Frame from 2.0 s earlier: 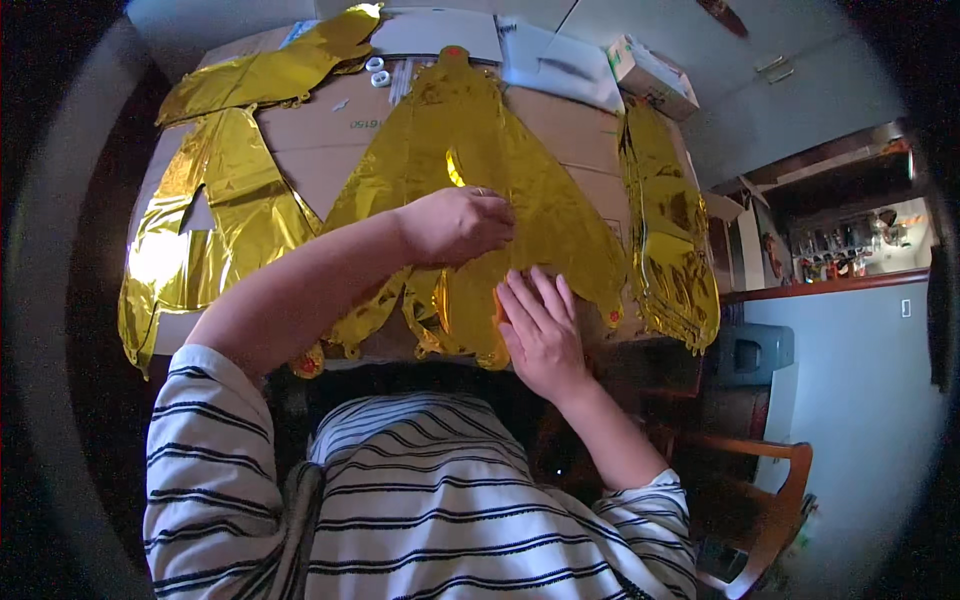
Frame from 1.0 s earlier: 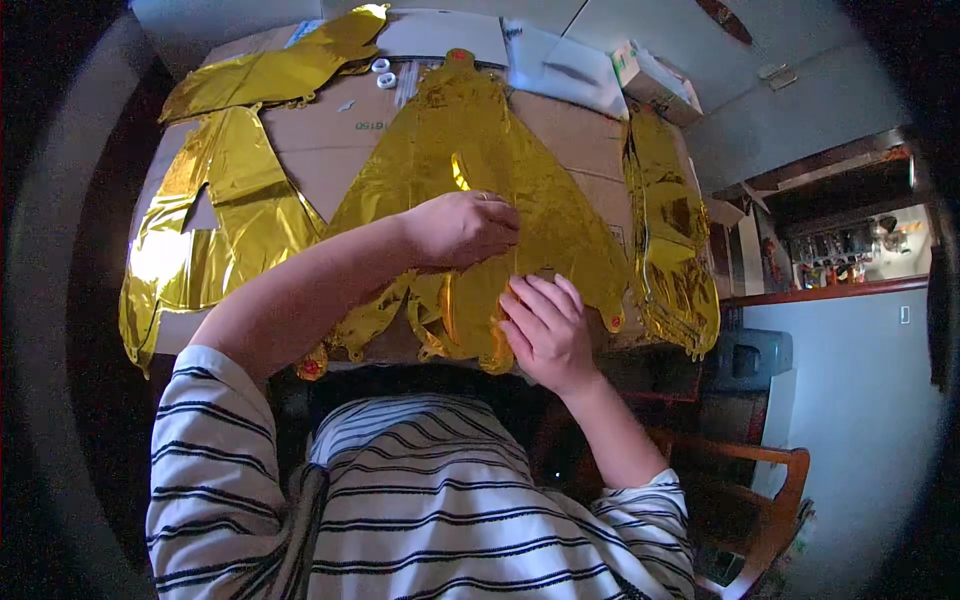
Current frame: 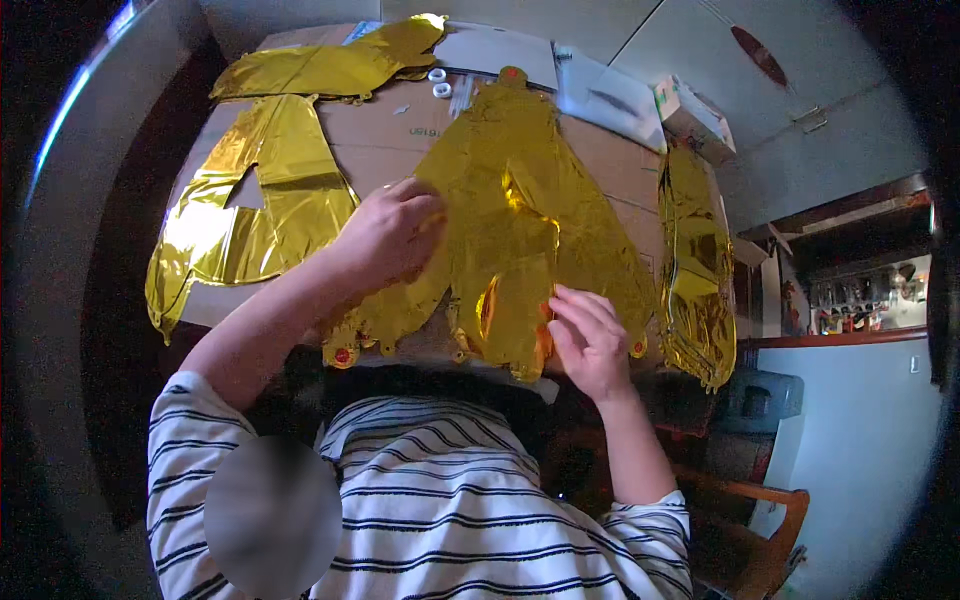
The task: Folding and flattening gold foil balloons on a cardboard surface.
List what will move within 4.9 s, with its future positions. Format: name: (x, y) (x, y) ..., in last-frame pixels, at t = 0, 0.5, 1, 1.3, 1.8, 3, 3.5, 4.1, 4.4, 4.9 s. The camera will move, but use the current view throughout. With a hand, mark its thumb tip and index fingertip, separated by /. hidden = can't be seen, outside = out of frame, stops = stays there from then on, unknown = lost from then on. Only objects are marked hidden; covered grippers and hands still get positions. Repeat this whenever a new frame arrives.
gold foil letter A balloon: (502, 217) (499, 222) (499, 221) (493, 220) (496, 223) (528, 232) (526, 230) (513, 226) stops
left hand: (433, 237)/(441, 213) (396, 265)/(398, 227) (395, 268)/(393, 229) (393, 268)/(393, 226) (374, 299)/(353, 241) (505, 280)/(530, 202) (514, 281)/(534, 199) (453, 234)/(467, 182) (447, 259)/(467, 213) (443, 274)/(463, 214)
right hand: (555, 324)/(557, 302) (543, 306)/(548, 269) unknown

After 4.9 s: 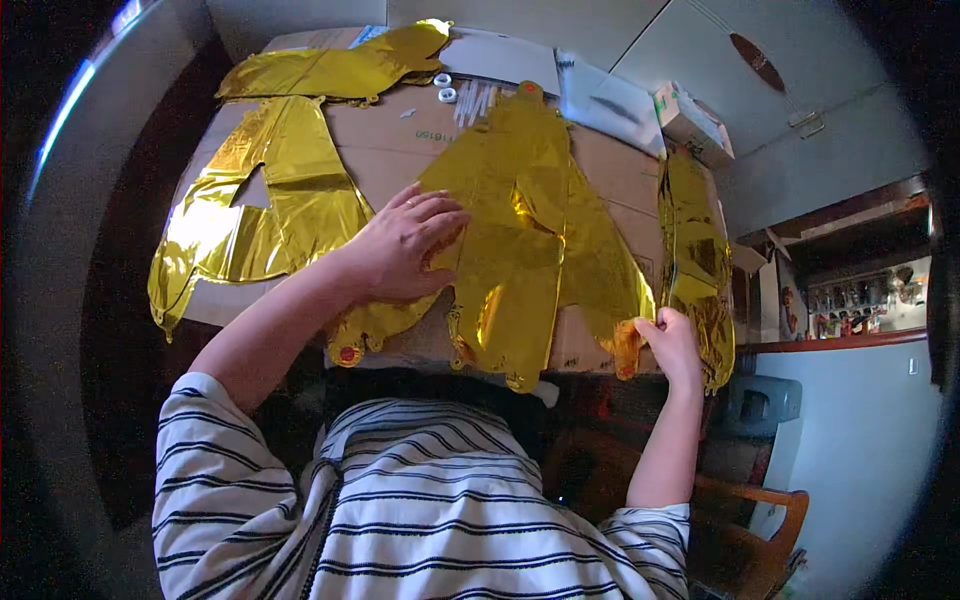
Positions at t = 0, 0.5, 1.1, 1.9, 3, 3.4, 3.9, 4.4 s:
gold foil letter A balloon: (516, 234) (516, 235) (516, 233) (539, 243) (526, 235) stops
left hand: (446, 275)/(466, 216) (454, 273)/(467, 219) (471, 266)/(482, 208) (514, 290)/(540, 220) (492, 276)/(528, 214) (501, 277)/(531, 217) (488, 280)/(529, 217) (500, 283)/(533, 214)
right hand: (637, 321)/(653, 333) (636, 322)/(654, 334) (636, 319)/(655, 334) (594, 290)/(609, 292) (570, 265)/(572, 232) (563, 266)/(570, 230) stops

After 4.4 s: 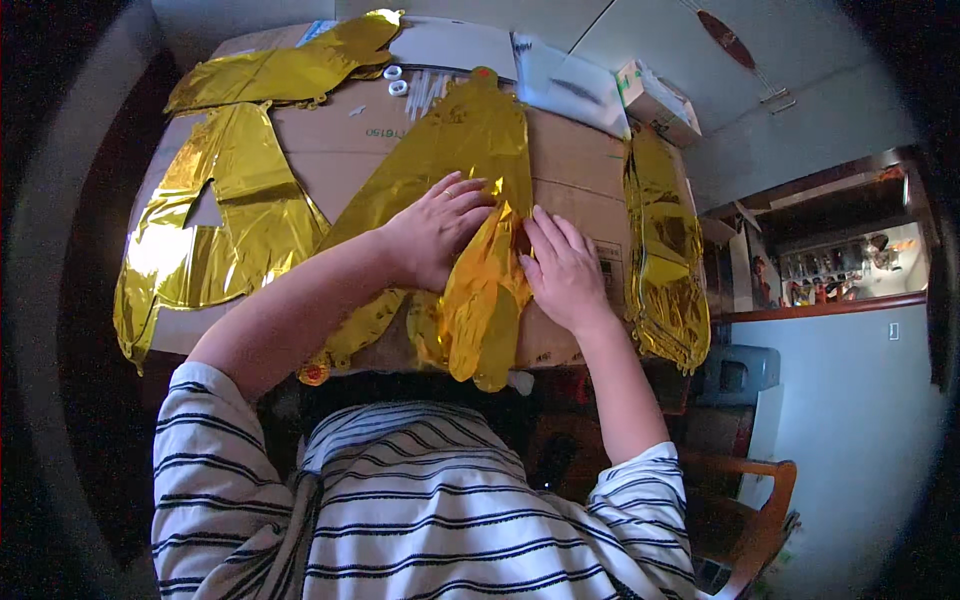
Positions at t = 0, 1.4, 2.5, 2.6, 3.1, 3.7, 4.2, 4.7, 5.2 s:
gold foil letter A balloon: (489, 228) (484, 228) (469, 223) (470, 223) (473, 223) (475, 233) (461, 242) stops
left hand: (463, 280)/(494, 206) (474, 267)/(496, 200) (417, 237)/(429, 192) (420, 238)/(432, 193) (418, 237)/(428, 195) (459, 214)/(474, 191) (506, 212)/(517, 197) (515, 211)/(523, 190) (515, 213)/(525, 190)

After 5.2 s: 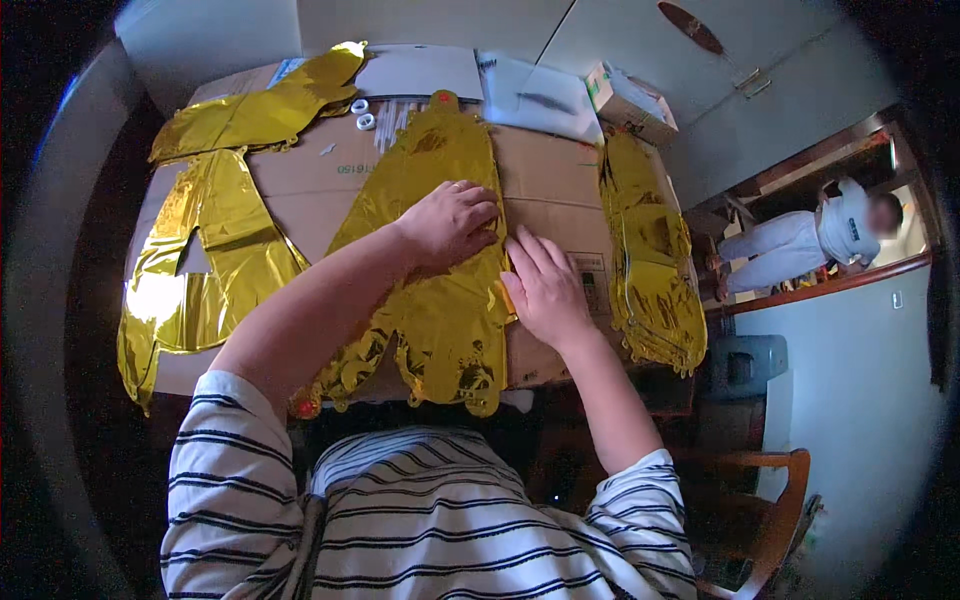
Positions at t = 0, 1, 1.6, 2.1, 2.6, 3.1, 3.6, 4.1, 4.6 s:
left hand: (490, 235)/(498, 211) (489, 237)/(497, 214) (492, 203)/(494, 181) (501, 222)/(500, 203) (501, 222)/(505, 199) (503, 225)/(502, 201) (502, 225)/(506, 192) (496, 214)/(497, 195) (495, 215)/(498, 194)
right hand: (507, 275)/(513, 237) (505, 278)/(510, 241) (505, 277)/(510, 239) (505, 280)/(510, 242) (515, 331)/(518, 291) (521, 341)/(522, 313) (507, 292)/(506, 265) stops

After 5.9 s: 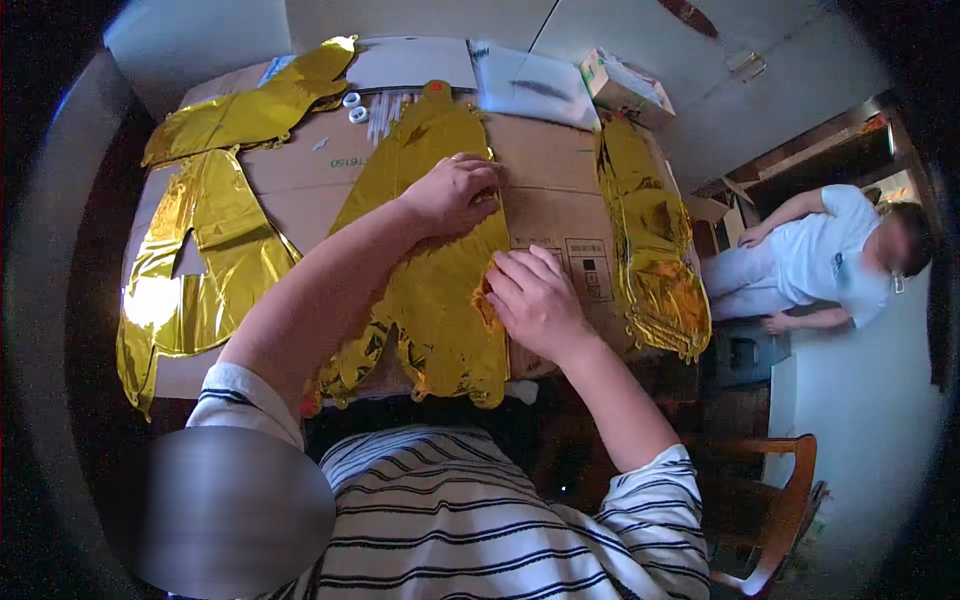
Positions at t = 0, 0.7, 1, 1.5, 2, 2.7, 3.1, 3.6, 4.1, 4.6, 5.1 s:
gold foil letter A balloon: (441, 249) (430, 251) (409, 270) (420, 268) (424, 263) (438, 253) (440, 248) (443, 246) (444, 240) (449, 238) (449, 233)
left hand: (495, 203)/(497, 182) (329, 265)/(313, 234) (325, 368)/(264, 321) (323, 359)/(288, 350) (376, 353)/(363, 345) (403, 309)/(414, 276) (423, 320)/(423, 271) (424, 316)/(437, 262) (395, 243)/(399, 204) (399, 257)/(403, 203) (395, 226)/(404, 180)
right hand: (497, 295)/(496, 278) (497, 292)/(499, 275) (494, 284)/(498, 272) (469, 281)/(469, 265) (469, 283)/(467, 267) (472, 270)/(471, 263) (468, 266)/(472, 264) (466, 276)/(466, 255) (461, 271)/(463, 248) (455, 269)/(481, 262) (457, 276)/(478, 270)

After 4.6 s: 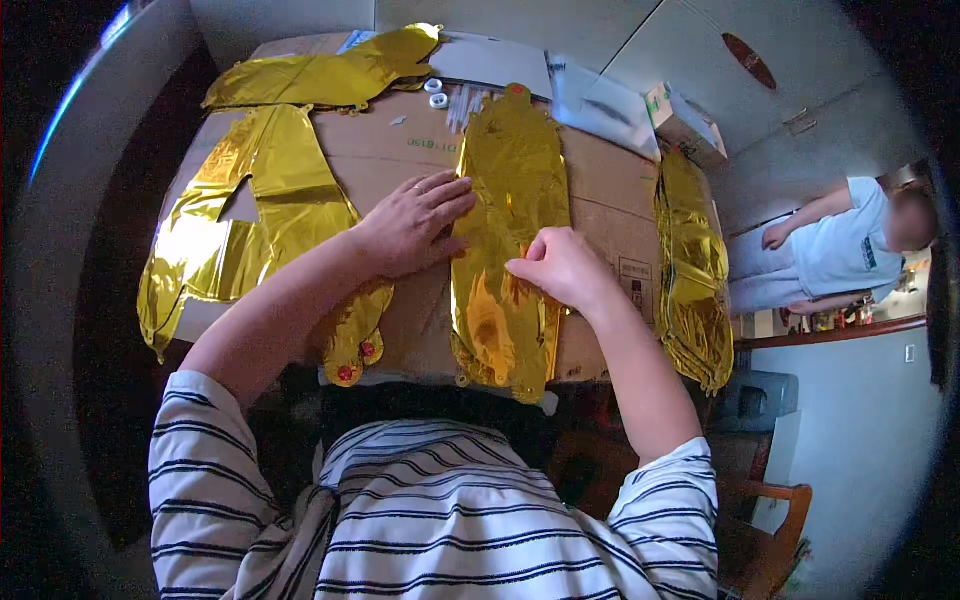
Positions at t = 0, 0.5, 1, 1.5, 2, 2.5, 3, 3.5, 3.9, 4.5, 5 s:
gold foil letter A balloon: (510, 237) (511, 232) (510, 231) (509, 231) (510, 233) (510, 231) (509, 228) (509, 227) (507, 228) (490, 232) (482, 240)
left hand: (457, 246)/(471, 194) (458, 215)/(474, 173) (458, 204)/(466, 168) (460, 203)/(467, 166) (456, 206)/(473, 177) (460, 211)/(470, 176) (451, 208)/(466, 170) (458, 198)/(476, 150) (460, 218)/(478, 211) (425, 183)/(425, 162) (409, 260)/(382, 189)
right hand: (511, 268)/(535, 266) (512, 274)/(531, 272) (512, 270)/(530, 271) (512, 271)/(530, 270) (530, 249)/(540, 251) (543, 243)/(544, 222) stops

